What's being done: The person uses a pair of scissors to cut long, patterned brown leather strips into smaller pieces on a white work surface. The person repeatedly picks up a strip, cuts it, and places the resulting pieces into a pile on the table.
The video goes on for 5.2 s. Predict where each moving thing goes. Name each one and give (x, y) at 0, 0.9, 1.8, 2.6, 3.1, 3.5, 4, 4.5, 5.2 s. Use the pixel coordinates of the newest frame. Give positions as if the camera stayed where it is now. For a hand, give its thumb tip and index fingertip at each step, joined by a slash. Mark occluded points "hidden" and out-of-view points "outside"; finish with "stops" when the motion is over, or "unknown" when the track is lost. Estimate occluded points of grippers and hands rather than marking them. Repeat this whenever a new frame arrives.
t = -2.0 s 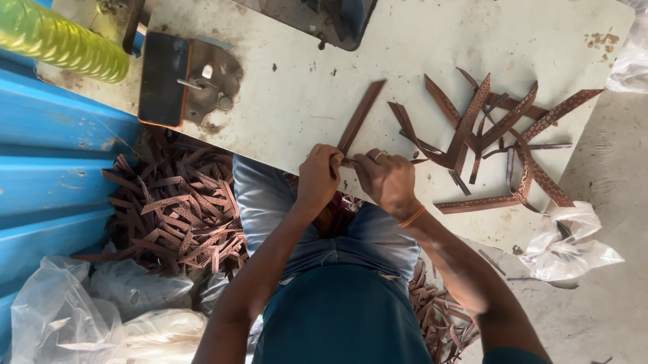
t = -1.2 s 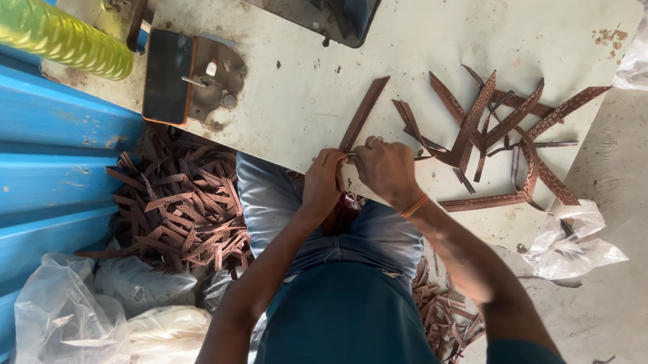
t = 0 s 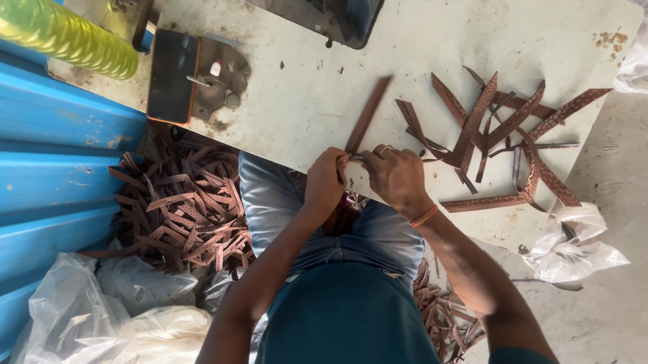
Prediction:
small thread snip scissors: (358, 158) (363, 158) (352, 155) (403, 146) (386, 155) (435, 163) (446, 152) (402, 152) (368, 157)
brown V-shaped leather strap: (359, 132) (356, 129) (354, 128) (399, 125) (144, 234) hidden hidden hidden hidden
brown V-shaped leather strap: (459, 155) (459, 155) (459, 155) (459, 155) (459, 155) (411, 156) (391, 173) (353, 154) (351, 135)
left hand: (343, 157)/(342, 157) (335, 155)/(334, 156) (338, 160)/(335, 157) (322, 192)/(325, 188) (329, 194)/(326, 190) (383, 198)/(373, 168) (368, 172)/(363, 173) (349, 165)/(347, 152) (338, 171)/(350, 154)
right hand: (363, 163)/(362, 155) (360, 162)/(365, 148) (358, 156)/(359, 153) (397, 148)/(403, 145) (375, 155)/(375, 142) (417, 155)/(418, 150) (424, 151)/(419, 149) (396, 149)/(397, 140) (376, 161)/(375, 155)

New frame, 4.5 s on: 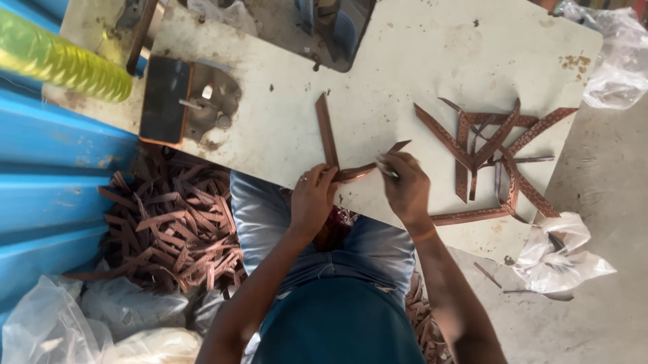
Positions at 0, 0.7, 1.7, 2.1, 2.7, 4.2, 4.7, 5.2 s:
small thread snip scissors: (388, 168) (357, 174) (374, 177) (363, 183) (356, 181) (352, 179) (363, 182) (362, 177)
brown V-shaped leather strap: (340, 172) (337, 154) (361, 156) (354, 155) (351, 156) (345, 158) stops
right hand: (383, 166)/(383, 156) (364, 177)/(363, 171) (374, 178)/(377, 165) (363, 188)/(366, 177) (359, 183)/(362, 178) (359, 179)/(360, 178) (356, 184)/(366, 168) (359, 184)/(364, 167)

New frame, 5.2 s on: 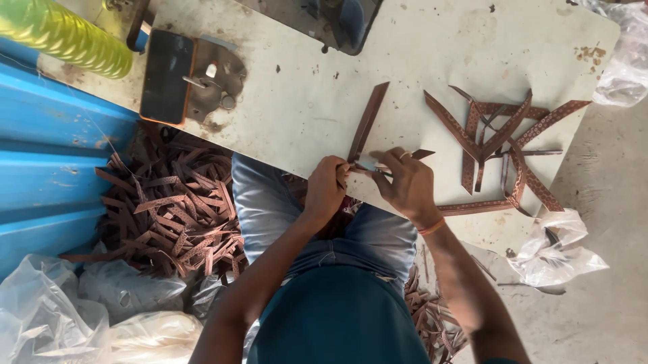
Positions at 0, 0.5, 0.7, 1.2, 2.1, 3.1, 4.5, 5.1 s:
small thread snip scissors: (371, 166) (361, 164) (365, 163) (356, 162) (379, 164) (367, 158) (370, 167) (366, 167)

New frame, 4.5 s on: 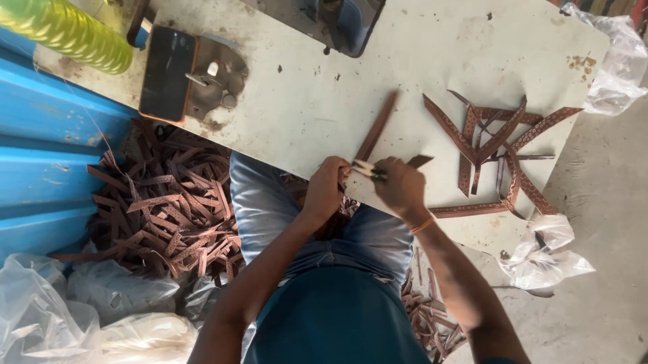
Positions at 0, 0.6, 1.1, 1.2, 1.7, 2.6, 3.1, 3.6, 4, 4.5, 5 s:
small thread snip scissors: (371, 171) (368, 170) (372, 163) (363, 174) (311, 203) (495, 170) (404, 176) (382, 154) (379, 170) (377, 173) (373, 176)
brown V-shaped leather strap: (367, 148) (360, 149) (356, 148) (356, 150) (296, 170) hidden hidden hidden hidden hidden hidden
brown V-shaped leather strap: (478, 158) (478, 158) (478, 158) (478, 158) (478, 158) (482, 155) (345, 170) (349, 144) (371, 148) (361, 142) (363, 145)
left hand: (345, 175)/(344, 170) (333, 170)/(334, 171) (330, 172)/(331, 172) (329, 175)/(328, 173) (328, 213)/(318, 199) (365, 211)/(364, 206) (336, 172)/(336, 168) (347, 167)/(344, 157) (352, 162)/(351, 161) stops
right hand: (372, 174)/(376, 167) (367, 176)/(371, 164) (365, 174)/(372, 158) (366, 175)/(370, 166) (323, 208)/(314, 187) (475, 159)/(496, 151) (390, 170)/(397, 160) (373, 157)/(384, 154) (369, 172)/(374, 162) (370, 174)/(379, 166) (375, 177)/(380, 166)

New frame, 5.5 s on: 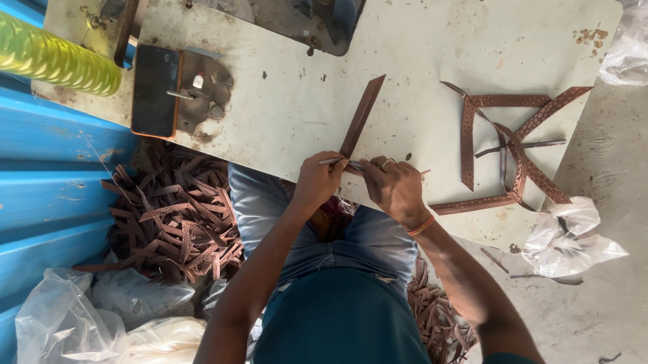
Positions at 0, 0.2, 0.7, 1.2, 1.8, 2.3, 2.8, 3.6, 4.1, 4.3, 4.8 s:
small thread snip scissors: (356, 166) (353, 165) (359, 167) (355, 165) (357, 164) (376, 161) (359, 160) (357, 162) (349, 161) (352, 160) (386, 164)
left hand: (345, 160)/(343, 161) (344, 160)/(342, 160) (340, 159)/(340, 161) (341, 159)/(341, 160) (338, 164)/(338, 160) (335, 156)/(336, 159) (336, 157)/(337, 158) (336, 159)/(338, 159) (334, 153)/(338, 156) (329, 151)/(334, 154) (354, 155)/(346, 151)
right hand: (363, 170)/(362, 163) (362, 167)/(359, 164) (365, 171)/(366, 163) (361, 168)/(362, 162) (361, 164)/(361, 160) (368, 167)/(376, 156) (361, 165)/(363, 154) (361, 161)/(358, 158) (357, 161)/(353, 160) (357, 158)/(357, 154) (377, 166)/(385, 150)

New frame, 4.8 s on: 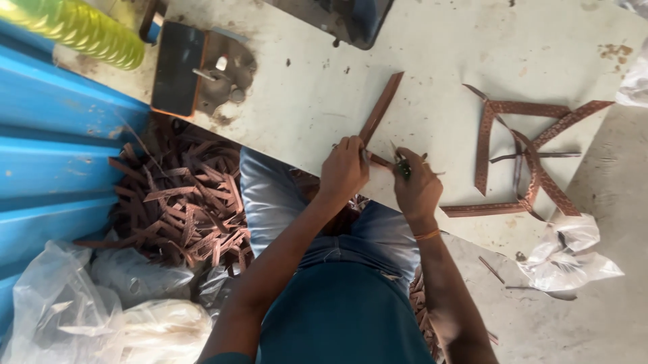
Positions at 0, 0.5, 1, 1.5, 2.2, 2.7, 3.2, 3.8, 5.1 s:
small thread snip scissors: (401, 164) (403, 171) (378, 158) (373, 159) (379, 162) (439, 165) (474, 135) (402, 178) (362, 168)
brown V-shaped leather strap: (369, 129) (373, 142) (375, 137) (374, 139) (377, 139) (422, 135) hidden hidden hidden
brown V-shaped leather strap: (491, 107) (491, 107) (491, 107) (491, 107) (491, 107) (491, 107) (495, 109) (380, 155) (365, 137)
left hand: (369, 152)/(361, 148) (351, 153)/(352, 152) (356, 160)/(356, 156) (352, 162)/(354, 157) (351, 154)/(350, 154) (292, 183)/(296, 185) (336, 204)/(336, 209) (362, 170)/(361, 164) (359, 170)/(355, 155)
right hand: (391, 165)/(401, 149) (400, 170)/(402, 163) (383, 164)/(384, 154) (375, 160)/(374, 159) (382, 164)/(383, 159) (419, 159)/(422, 154) (462, 131)/(476, 126) (389, 176)/(385, 165) (376, 165)/(368, 157)

